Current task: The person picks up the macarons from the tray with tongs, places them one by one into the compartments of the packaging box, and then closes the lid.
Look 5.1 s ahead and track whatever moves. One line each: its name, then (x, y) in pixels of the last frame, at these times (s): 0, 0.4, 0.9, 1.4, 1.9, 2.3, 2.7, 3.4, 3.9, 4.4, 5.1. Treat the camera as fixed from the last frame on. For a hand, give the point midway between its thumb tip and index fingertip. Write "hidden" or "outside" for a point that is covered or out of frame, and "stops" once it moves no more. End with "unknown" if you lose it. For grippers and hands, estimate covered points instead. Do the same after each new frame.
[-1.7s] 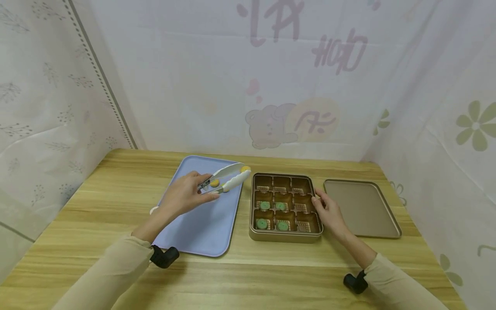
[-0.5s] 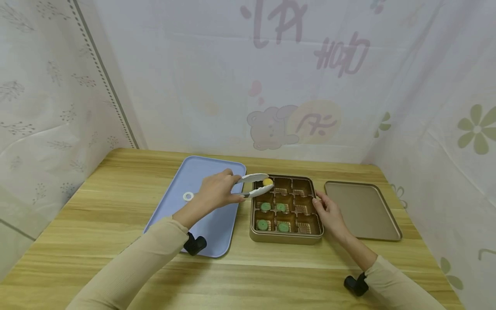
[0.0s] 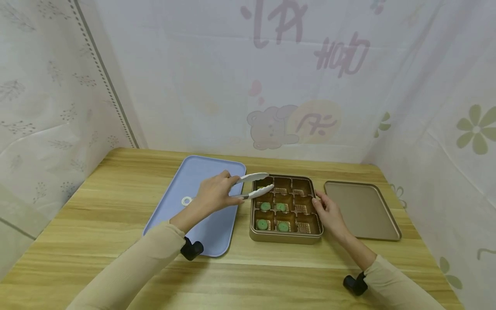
white-tipped metal tongs: (235, 189) (212, 191) (183, 193) (182, 194) (182, 193) (181, 194) (180, 194) (175, 193) (158, 204) stops
yellow macaron: (215, 182) (215, 182) (215, 182) (215, 182) (214, 181) (213, 181) (206, 183) (195, 188) stops
left hand: (234, 192) (211, 194) (180, 194) (179, 195) (180, 194) (181, 195) (180, 194) (175, 193) (158, 204) stops

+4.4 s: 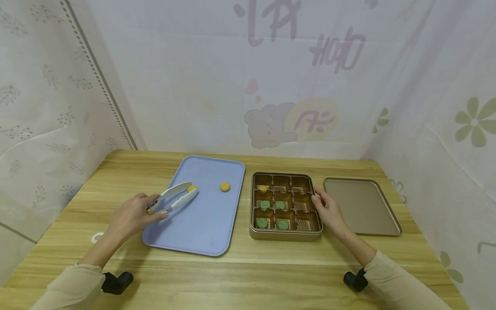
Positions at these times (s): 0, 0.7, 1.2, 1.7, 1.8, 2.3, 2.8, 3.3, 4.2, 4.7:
white-tipped metal tongs: (156, 207) (156, 207) (157, 205) (167, 196) (173, 193) (207, 184) (236, 184) (248, 185) (254, 188) (253, 187)
yellow macaron: (192, 188) (193, 188) (194, 185) (208, 175) (212, 173) (245, 167) (270, 173) (282, 177) (286, 182) hidden
left hand: (155, 207) (155, 208) (156, 204) (170, 195) (174, 193) (206, 186) (235, 186) (248, 187) (254, 190) (253, 190)

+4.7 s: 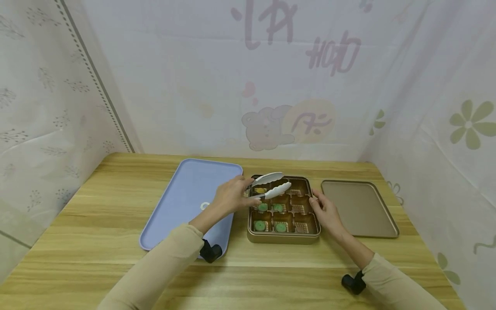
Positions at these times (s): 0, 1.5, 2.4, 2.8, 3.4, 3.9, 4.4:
white-tipped metal tongs: (251, 189) (187, 203) (189, 201) (190, 202) (189, 201) (197, 193) (225, 188)
yellow macaron: (223, 189) (223, 189) (223, 189) (222, 187) (222, 185) (232, 175) (262, 173)
left hand: (251, 192) (185, 205) (188, 203) (188, 203) (188, 202) (197, 194) (225, 190)

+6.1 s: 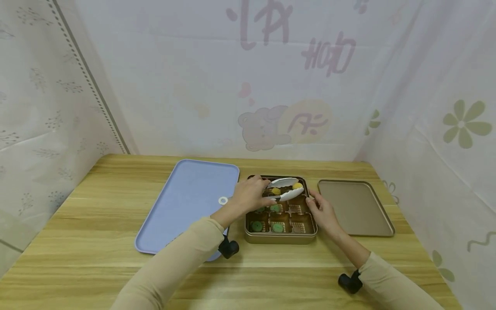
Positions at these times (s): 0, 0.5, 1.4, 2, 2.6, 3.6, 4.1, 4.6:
white-tipped metal tongs: (268, 190) (267, 190) (166, 189) (118, 207) (103, 215) (102, 222) stops
left hand: (268, 193) (266, 193) (167, 186) (119, 203) (100, 211) (151, 184) (293, 206) (337, 222)
right hand: (301, 195) (301, 195) (302, 195) (302, 195) (303, 194) (317, 194) (365, 201) (387, 212)

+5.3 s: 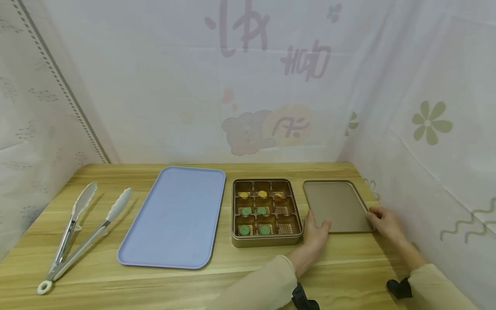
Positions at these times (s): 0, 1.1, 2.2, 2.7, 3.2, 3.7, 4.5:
square gold tin lid: (338, 206) (348, 202) (310, 184) (296, 182) (291, 196) (275, 205) (269, 204)
right hand: (366, 212) (379, 207) (343, 194) (329, 195) (317, 195) (306, 196) (295, 197)

